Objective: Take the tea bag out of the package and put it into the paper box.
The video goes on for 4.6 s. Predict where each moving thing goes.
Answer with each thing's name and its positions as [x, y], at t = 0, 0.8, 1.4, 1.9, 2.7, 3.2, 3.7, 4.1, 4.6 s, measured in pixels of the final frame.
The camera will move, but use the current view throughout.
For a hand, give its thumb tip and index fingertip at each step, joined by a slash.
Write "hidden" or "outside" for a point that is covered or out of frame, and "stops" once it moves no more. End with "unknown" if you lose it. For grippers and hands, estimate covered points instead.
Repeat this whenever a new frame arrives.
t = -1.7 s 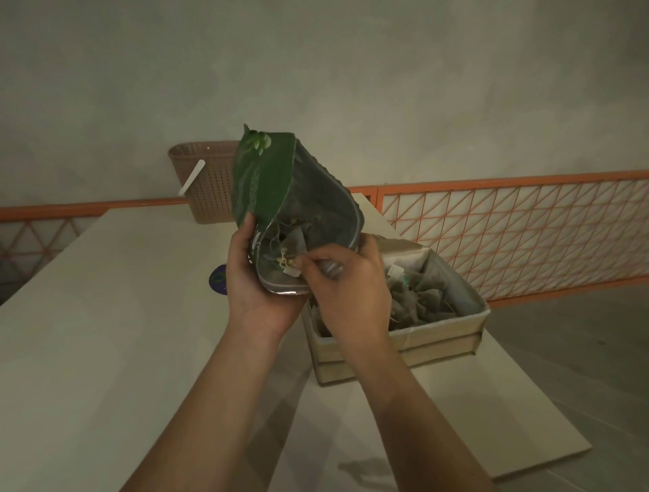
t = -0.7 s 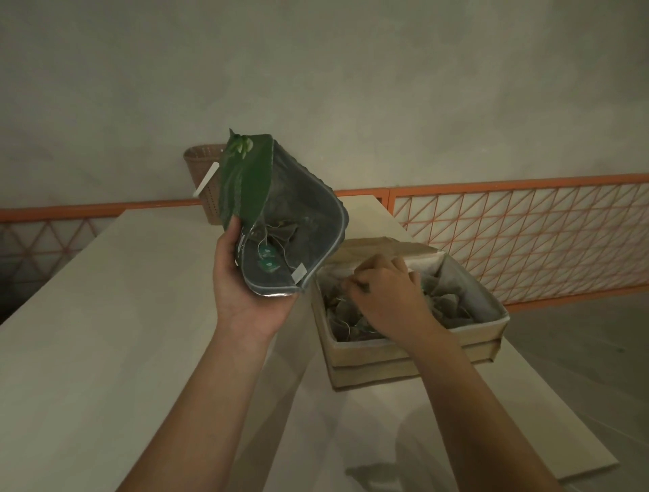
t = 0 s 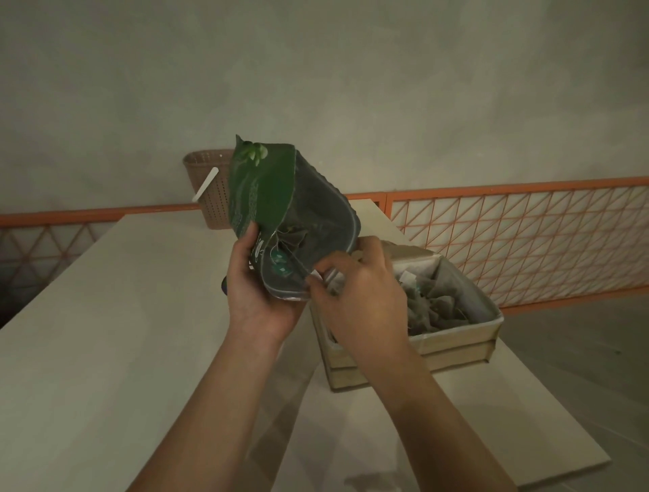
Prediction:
green tea pouch: [291, 216] [306, 213] [335, 213] [325, 213] [322, 210] [315, 213] [320, 216] [317, 212] [314, 212]
pyramid tea bag: [290, 241] [409, 287] [410, 300] hidden hidden hidden hidden hidden hidden
pyramid tea bag: hidden hidden hidden hidden hidden [320, 243] [355, 228] [470, 248] [404, 307]
left hand: [264, 225]/[294, 217] [281, 218]/[312, 209] [308, 216]/[337, 205] [294, 214]/[330, 204] [293, 222]/[325, 216] [291, 217]/[320, 210] [295, 219]/[321, 208] [291, 217]/[319, 206] [288, 217]/[314, 206]
right hand: [309, 277]/[316, 268] [437, 173]/[437, 179] [425, 281]/[421, 269] [375, 254]/[374, 243] [312, 281]/[325, 270] [387, 194]/[381, 204] [458, 157]/[435, 167] [506, 142]/[473, 155] [406, 269]/[402, 258]

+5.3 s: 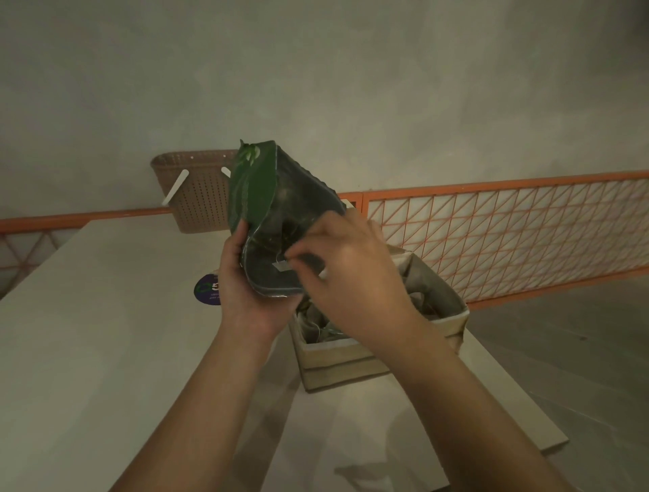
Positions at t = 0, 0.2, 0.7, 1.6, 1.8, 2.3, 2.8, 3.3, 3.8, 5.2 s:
green tea pouch: [283, 215] [289, 212] [291, 211] [309, 215] [317, 215] [322, 216] [315, 217] [317, 208] [303, 217] [294, 219]
pyramid tea bag: hidden hidden hidden [423, 256] [415, 292] hidden hidden hidden hidden hidden
pyramid tea bag: hidden hidden hidden [292, 236] [300, 235] [306, 235] [301, 236] [294, 238] [338, 225] hidden
left hand: [252, 223]/[289, 211] [254, 225]/[288, 216] [257, 225]/[292, 215] [276, 219]/[304, 205] [287, 219]/[315, 205] [294, 218]/[323, 206] [281, 220]/[312, 206] [280, 226]/[312, 217] [272, 220]/[302, 207] [262, 224]/[294, 213]
right hand: [296, 257]/[293, 253] [275, 262]/[289, 265] [284, 260]/[293, 268] [470, 159]/[445, 165] [459, 221]/[439, 228] [388, 295]/[381, 306] [375, 260]/[374, 253] [305, 237]/[293, 211] [363, 215]/[361, 209] [319, 270]/[330, 273]

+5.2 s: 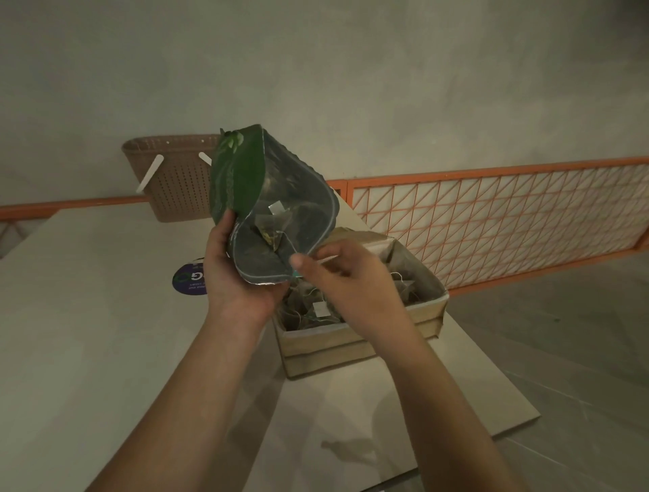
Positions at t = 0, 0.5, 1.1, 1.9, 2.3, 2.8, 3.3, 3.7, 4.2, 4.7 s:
green tea pouch: [272, 204] [263, 203] [269, 201] [271, 199] [277, 200] [265, 177] [270, 191] [272, 189] [271, 197] [266, 197]
pyramid tea bag: [271, 232] [296, 243] [365, 291] hidden hidden hidden hidden hidden hidden hidden
pyramid tea bag: hidden hidden hidden hidden hidden hidden [272, 216] [276, 224] [298, 239] [366, 280]
left hand: [238, 209]/[272, 198] [234, 210]/[262, 196] [240, 208]/[269, 194] [241, 206]/[267, 194] [248, 204]/[286, 194] [243, 194]/[290, 192] [240, 195]/[283, 193] [248, 198]/[285, 197] [246, 204]/[277, 200] [244, 204]/[271, 197]
right hand: [297, 255]/[309, 259] [339, 172]/[338, 173] [372, 210]/[370, 215] [340, 259]/[341, 263] [326, 202]/[325, 175] [309, 202]/[304, 172] [292, 239]/[299, 225] [290, 246]/[296, 237] [358, 177]/[365, 183] [366, 204]/[372, 206]

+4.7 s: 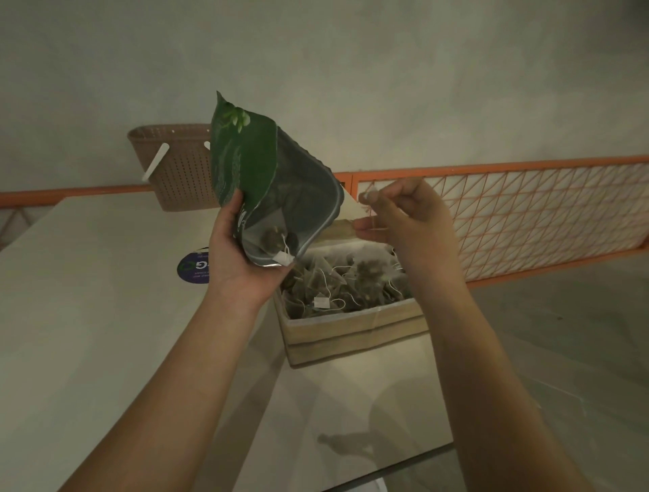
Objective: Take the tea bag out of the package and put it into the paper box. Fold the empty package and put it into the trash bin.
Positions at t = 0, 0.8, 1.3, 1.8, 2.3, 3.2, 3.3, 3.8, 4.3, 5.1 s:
green tea pouch: [273, 186] [271, 189] [279, 190] [268, 188] [261, 190] [242, 194] [242, 194] [247, 194] [207, 214] [114, 226]
pyramid tea bag: [269, 235] [268, 240] [275, 241] [370, 233] hidden hidden hidden hidden hidden hidden
left hand: [250, 192]/[277, 187] [248, 197]/[274, 189] [250, 201]/[283, 196] [245, 197]/[275, 186] [240, 201]/[265, 192] [220, 202]/[248, 192] [221, 202]/[248, 193] [223, 202]/[251, 193] [194, 212]/[220, 207] outside
right hand: [373, 194]/[379, 196] [335, 255]/[342, 240] [289, 254]/[295, 246] [378, 204]/[375, 204] [331, 259]/[338, 283] [293, 271]/[299, 275] [294, 276]/[311, 298] [352, 250]/[352, 261] [269, 196]/[223, 144] [166, 112]/[182, 136]

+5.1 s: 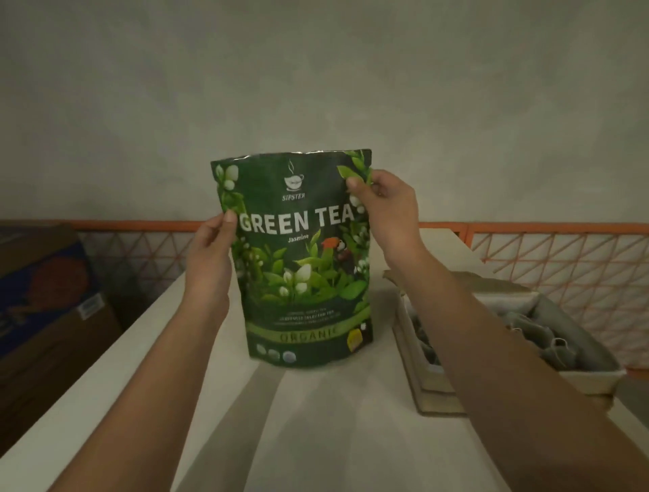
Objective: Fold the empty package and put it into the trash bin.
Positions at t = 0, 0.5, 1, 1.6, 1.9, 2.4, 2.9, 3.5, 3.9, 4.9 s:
green tea pouch: [299, 259] [265, 276] [284, 262] [281, 269] [296, 287] [278, 320] [293, 291] [275, 307] [276, 322] [294, 294]
left hand: [231, 214]/[237, 213] [188, 226]/[194, 229] [230, 262]/[252, 281] [216, 282]/[233, 299] [231, 292]/[245, 299] [228, 265]/[233, 268] [242, 302]/[244, 291] [222, 299]/[229, 295] [195, 273]/[255, 310] [266, 327]/[243, 287]
right hand: [351, 178]/[354, 194] [324, 257]/[315, 261] [351, 287]/[335, 293] [353, 303]/[339, 315] [350, 275]/[343, 270] [336, 302]/[326, 299] [341, 296]/[336, 287] [340, 303]/[330, 297] [339, 301]/[325, 298] [294, 298]/[311, 274]

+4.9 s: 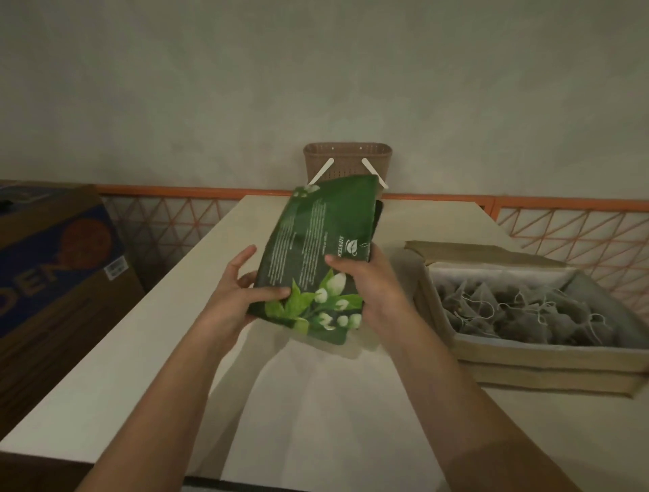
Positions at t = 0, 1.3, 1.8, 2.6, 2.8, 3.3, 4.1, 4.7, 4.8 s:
green tea pouch: [316, 259] [327, 170] [365, 136] [388, 126] [393, 120] [383, 107] [492, 138] outside outside
left hand: [288, 290]/[265, 250] [307, 132]/[303, 154] [342, 131]/[335, 133] [335, 135]/[354, 130] [362, 69]/[366, 123] [403, 77]/[383, 113] [493, 89]/[481, 117] outside/[625, 139] outside
right hand: [318, 262]/[334, 240] [355, 116]/[359, 148] [400, 115]/[396, 122] [429, 110]/[417, 97] [414, 100]/[401, 93] [441, 71]/[398, 95] [525, 82]/[510, 123] outside outside

